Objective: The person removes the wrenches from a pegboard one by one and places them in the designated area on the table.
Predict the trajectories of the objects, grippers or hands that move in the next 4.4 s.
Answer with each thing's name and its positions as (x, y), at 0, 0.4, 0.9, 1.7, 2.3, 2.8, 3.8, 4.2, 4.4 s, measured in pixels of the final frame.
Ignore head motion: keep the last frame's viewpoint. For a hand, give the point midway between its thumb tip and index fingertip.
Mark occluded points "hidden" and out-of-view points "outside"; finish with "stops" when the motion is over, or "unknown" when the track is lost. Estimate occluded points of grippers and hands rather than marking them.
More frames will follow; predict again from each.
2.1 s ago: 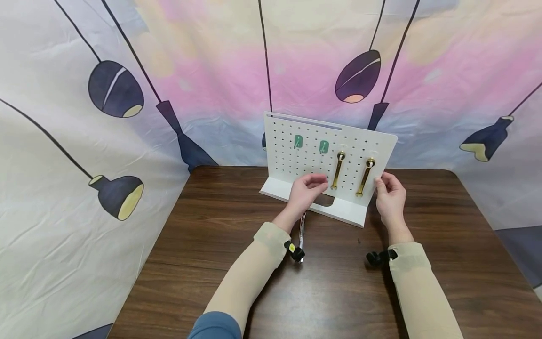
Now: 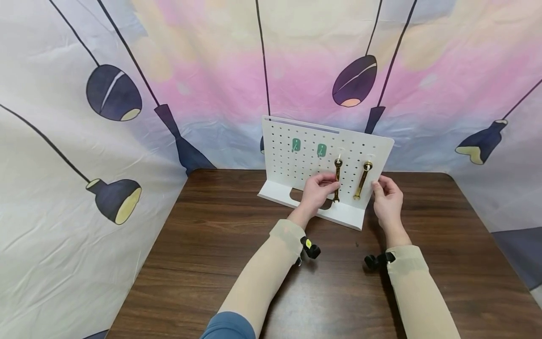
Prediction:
smaller gold wrench: (337, 180) (336, 181) (334, 182) (334, 188) (335, 188) (334, 189) (335, 186) (330, 188) (326, 191)
left hand: (333, 181) (333, 182) (330, 185) (330, 189) (330, 189) (330, 189) (331, 186) (326, 189) (322, 190)

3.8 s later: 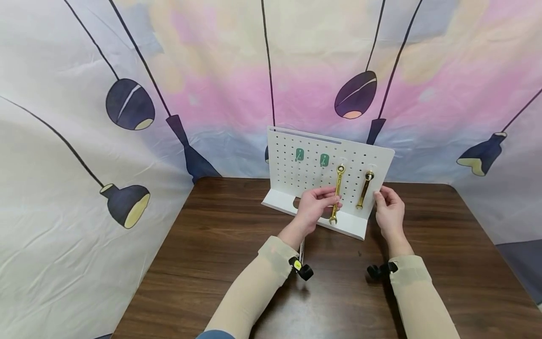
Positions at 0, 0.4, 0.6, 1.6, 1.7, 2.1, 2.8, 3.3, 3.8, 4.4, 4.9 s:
smaller gold wrench: (337, 194) (334, 196) (329, 198) (299, 213) (295, 215) (291, 216) (281, 235) (279, 239) stops
left hand: (333, 194) (328, 196) (324, 198) (294, 213) (291, 215) (288, 216) (277, 235) (274, 238) stops

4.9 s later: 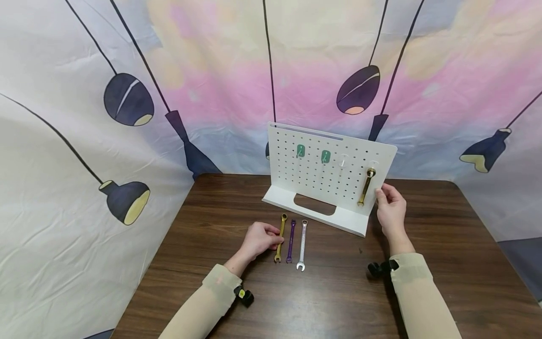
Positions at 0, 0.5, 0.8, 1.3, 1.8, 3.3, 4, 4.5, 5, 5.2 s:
left hand: (275, 239) (275, 239) (275, 238) (280, 229) (309, 215) (359, 189) stops

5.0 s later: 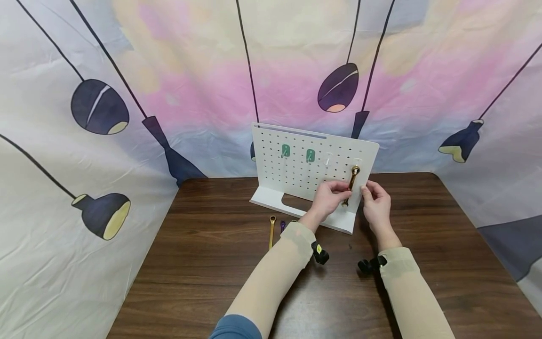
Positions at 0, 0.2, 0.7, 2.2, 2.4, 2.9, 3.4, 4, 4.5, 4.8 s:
larger gold wrench: (350, 187) (350, 187) (350, 189) (348, 193) (348, 193) (349, 195) (350, 197) (351, 197) (347, 199) (329, 203)
left hand: (346, 190) (346, 190) (346, 192) (344, 197) (344, 197) (345, 199) (346, 201) (347, 201) (344, 202) (324, 208)

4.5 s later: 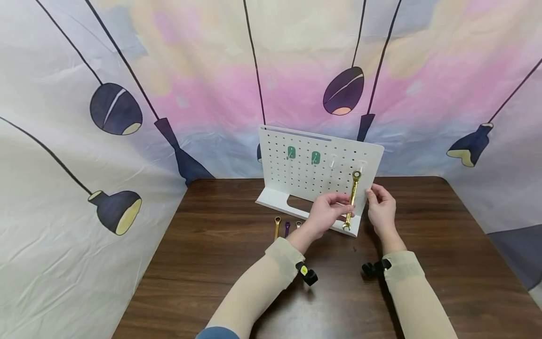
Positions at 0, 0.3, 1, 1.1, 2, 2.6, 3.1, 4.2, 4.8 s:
larger gold wrench: (351, 201) (333, 205) (279, 215) (275, 217) (261, 236) stops
left hand: (348, 203) (328, 210) (274, 217) (269, 220) (255, 238) (255, 243) stops

